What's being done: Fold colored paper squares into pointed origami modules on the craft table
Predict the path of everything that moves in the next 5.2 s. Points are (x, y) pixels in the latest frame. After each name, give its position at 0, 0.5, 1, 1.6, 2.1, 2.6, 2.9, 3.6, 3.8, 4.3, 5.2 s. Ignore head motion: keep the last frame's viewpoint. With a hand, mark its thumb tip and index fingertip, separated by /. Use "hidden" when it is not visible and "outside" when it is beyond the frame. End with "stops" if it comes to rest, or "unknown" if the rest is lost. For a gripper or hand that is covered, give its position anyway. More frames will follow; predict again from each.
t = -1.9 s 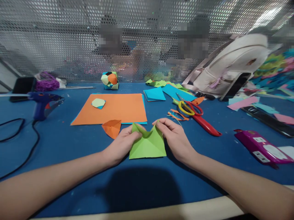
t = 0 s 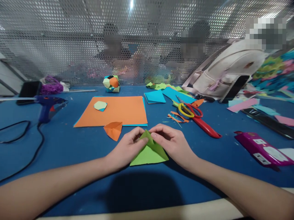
lime green origami paper: (149, 151) (149, 154) (148, 152) (145, 149) (145, 148) (146, 152) (147, 150) (147, 148) (147, 148) (148, 148) (148, 145)
left hand: (150, 138)/(147, 141) (150, 137)/(150, 141) (147, 135)/(147, 140) (146, 134)/(147, 137) (145, 133)/(146, 136) (146, 136)/(148, 139) (147, 135)/(148, 139) (142, 143)/(145, 143) (142, 143)/(147, 142) (146, 140)/(146, 143) (146, 136)/(150, 139)
right hand: (151, 135)/(149, 136) (152, 136)/(152, 140) (149, 137)/(150, 139) (150, 140)/(149, 140) (150, 141)/(144, 135) (149, 142)/(146, 141) (150, 137)/(149, 140) (152, 139)/(149, 142) (153, 140)/(149, 143) (151, 137)/(150, 139) (155, 136)/(148, 138)

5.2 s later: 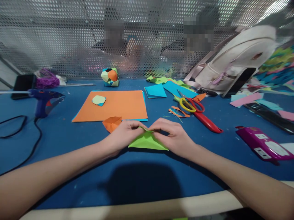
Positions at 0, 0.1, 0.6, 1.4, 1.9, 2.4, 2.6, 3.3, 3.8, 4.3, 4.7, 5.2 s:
left hand: (145, 131)/(150, 133) (145, 131)/(150, 133) (145, 133)/(150, 133) (150, 135)/(150, 133) (149, 132)/(150, 131) (149, 132)/(149, 132) (151, 135)/(149, 132) (148, 133)/(149, 133) (147, 133)/(148, 134) (145, 133)/(147, 134) (145, 134)/(148, 134) (142, 135)/(146, 137)
right hand: (155, 131)/(148, 133) (155, 131)/(148, 134) (155, 135)/(148, 137) (154, 136)/(149, 136) (156, 133)/(147, 133) (156, 135)/(147, 135) (155, 136)/(148, 136) (151, 134)/(150, 137) (152, 133)/(151, 137) (151, 134)/(150, 137) (152, 133)/(153, 139) (151, 134)/(151, 140)

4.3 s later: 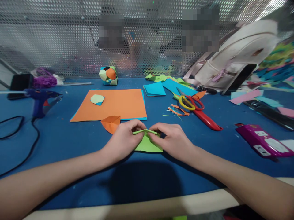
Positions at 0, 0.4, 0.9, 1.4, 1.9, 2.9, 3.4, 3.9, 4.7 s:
right hand: (150, 133)/(149, 136) (151, 132)/(152, 138) (150, 133)/(150, 138) (150, 132)/(151, 136) (151, 131)/(150, 135) (150, 129)/(147, 132) (150, 133)/(148, 134) (155, 135)/(149, 135) (152, 133)/(146, 129)

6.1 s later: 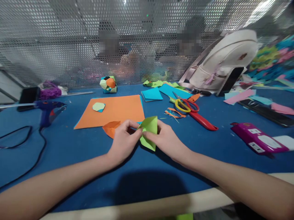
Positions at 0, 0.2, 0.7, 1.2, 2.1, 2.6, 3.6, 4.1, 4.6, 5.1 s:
lime green origami paper: (149, 133) (145, 133) (148, 144) (148, 138) (146, 147) (147, 147) (147, 136) (147, 139) stops
left hand: (141, 128)/(139, 131) (141, 129)/(139, 131) (143, 135)/(147, 135) (143, 131)/(148, 131) (140, 138)/(146, 138) (143, 137)/(148, 136) (141, 133)/(138, 132) (142, 134)/(137, 134) stops
right hand: (144, 132)/(143, 127) (150, 124)/(147, 116) (150, 131)/(149, 136) (152, 128)/(151, 132) (150, 135)/(149, 140) (149, 134)/(149, 137) (151, 128)/(154, 128) (150, 130)/(147, 132) (150, 132)/(145, 136) (151, 135)/(145, 136)

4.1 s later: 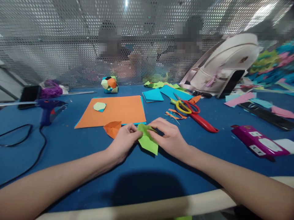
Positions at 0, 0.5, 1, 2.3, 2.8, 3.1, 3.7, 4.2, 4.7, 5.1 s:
left hand: (143, 134)/(138, 134) (142, 135)/(138, 135) (143, 134)/(139, 135) (142, 132)/(138, 134) (142, 133)/(138, 134) (143, 134)/(138, 134) (144, 134)/(140, 132) (145, 135)/(145, 128) (145, 136)/(147, 132) (144, 136)/(146, 131)
right hand: (151, 130)/(148, 132) (151, 132)/(146, 136) (152, 136)/(146, 136) (150, 129)/(150, 128) (152, 132)/(144, 131) (151, 136)/(143, 133) (152, 133)/(146, 134) (155, 133)/(142, 132) (150, 130)/(145, 133) (154, 129)/(150, 130)

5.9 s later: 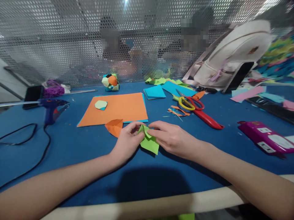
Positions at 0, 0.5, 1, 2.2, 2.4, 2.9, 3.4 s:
lime green origami paper: (149, 140) (150, 141) (152, 143) (155, 139) (154, 139) (153, 139) (152, 136)
left hand: (147, 132)/(148, 128) (148, 133)/(151, 131) (147, 135)/(151, 130) (147, 132)/(147, 133) (145, 131)/(145, 133) (145, 132)/(146, 135) (143, 131)/(145, 132)
right hand: (154, 136)/(146, 136) (152, 132)/(151, 137) (152, 132)/(150, 135) (155, 127)/(151, 129) (156, 127)/(151, 128) (153, 130)/(149, 128) (159, 128)/(152, 126)

